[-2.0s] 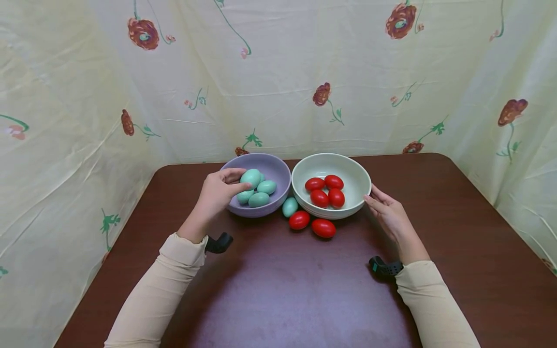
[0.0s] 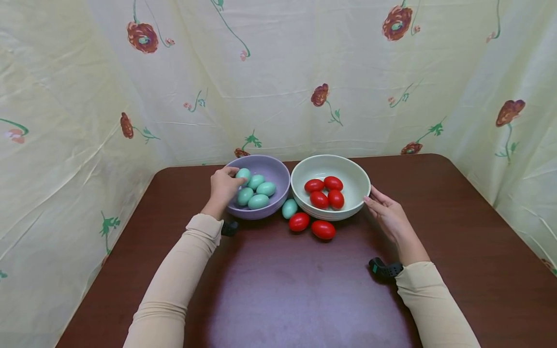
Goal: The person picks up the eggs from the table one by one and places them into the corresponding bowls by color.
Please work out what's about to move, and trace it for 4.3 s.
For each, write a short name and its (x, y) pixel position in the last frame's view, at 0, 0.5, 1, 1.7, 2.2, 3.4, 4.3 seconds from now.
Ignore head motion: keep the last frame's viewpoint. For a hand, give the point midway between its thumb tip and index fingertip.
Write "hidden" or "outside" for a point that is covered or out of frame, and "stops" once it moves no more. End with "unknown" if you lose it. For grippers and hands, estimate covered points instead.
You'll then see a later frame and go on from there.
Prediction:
left hand: (239, 174) (241, 178) (243, 181) (244, 181) (260, 180) (297, 210) (301, 219)

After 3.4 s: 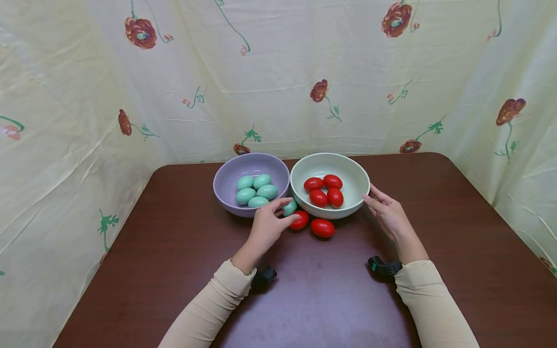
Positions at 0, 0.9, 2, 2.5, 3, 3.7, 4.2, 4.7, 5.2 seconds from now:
red egg: (298, 219) (299, 219) (301, 221) (301, 221) (298, 217) (299, 206) (306, 190) (319, 179) (324, 176)
left hand: (295, 208) (300, 217) (302, 221) (300, 220) (298, 217) (298, 205) (306, 188) (317, 177) (323, 173)

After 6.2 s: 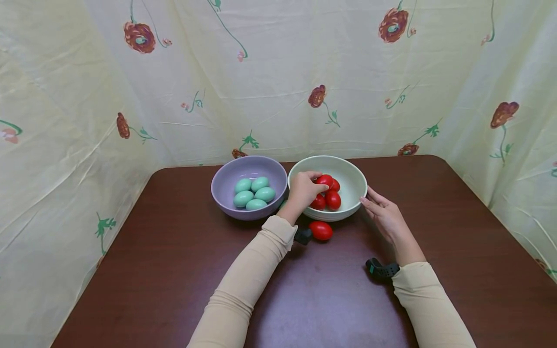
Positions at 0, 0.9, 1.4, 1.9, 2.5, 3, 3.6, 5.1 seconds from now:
red egg: (324, 183) (323, 188) (324, 191) stops
left hand: (324, 180) (325, 185) (326, 188) (321, 190) (324, 189) (319, 198) (322, 218) (325, 231)

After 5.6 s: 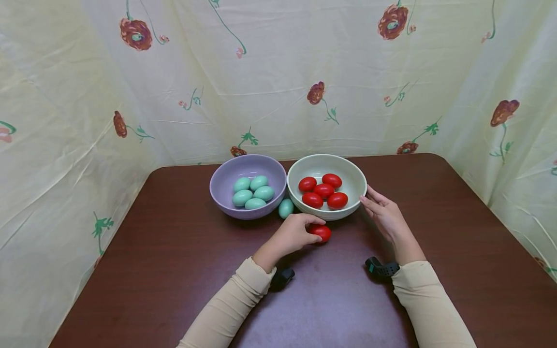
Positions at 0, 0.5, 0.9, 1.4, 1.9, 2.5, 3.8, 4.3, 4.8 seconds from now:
red egg: (319, 233) (320, 234) (321, 235) (320, 235) (321, 233) (325, 224) (329, 195) (331, 192) (331, 197)
left hand: (323, 233) (324, 235) (323, 236) (323, 236) (324, 233) (328, 225) (331, 193) (334, 190) (334, 195)

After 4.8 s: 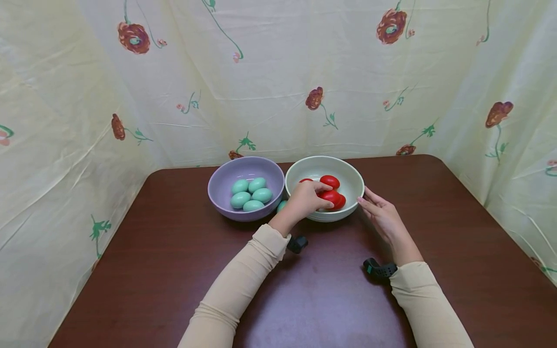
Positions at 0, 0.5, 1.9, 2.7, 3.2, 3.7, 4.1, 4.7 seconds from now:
left hand: (333, 197) (331, 199) (328, 203) (327, 192) (302, 200) (294, 209) (294, 210) (290, 212)

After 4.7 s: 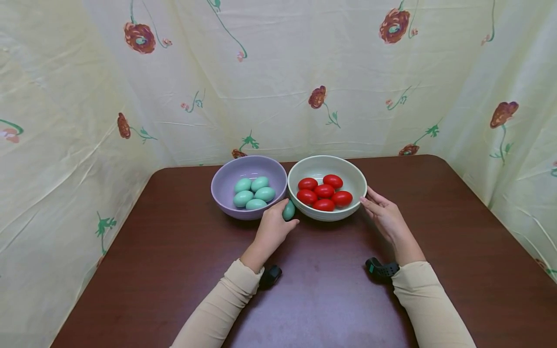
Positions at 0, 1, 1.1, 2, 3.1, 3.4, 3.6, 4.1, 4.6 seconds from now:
turquoise egg: (288, 210) (292, 215) (291, 215) (292, 219) (278, 204) (271, 196) (262, 192) (244, 187) (235, 182)
left hand: (292, 210) (292, 215) (291, 215) (292, 218) (279, 204) (271, 196) (262, 190) (243, 185) (233, 181)

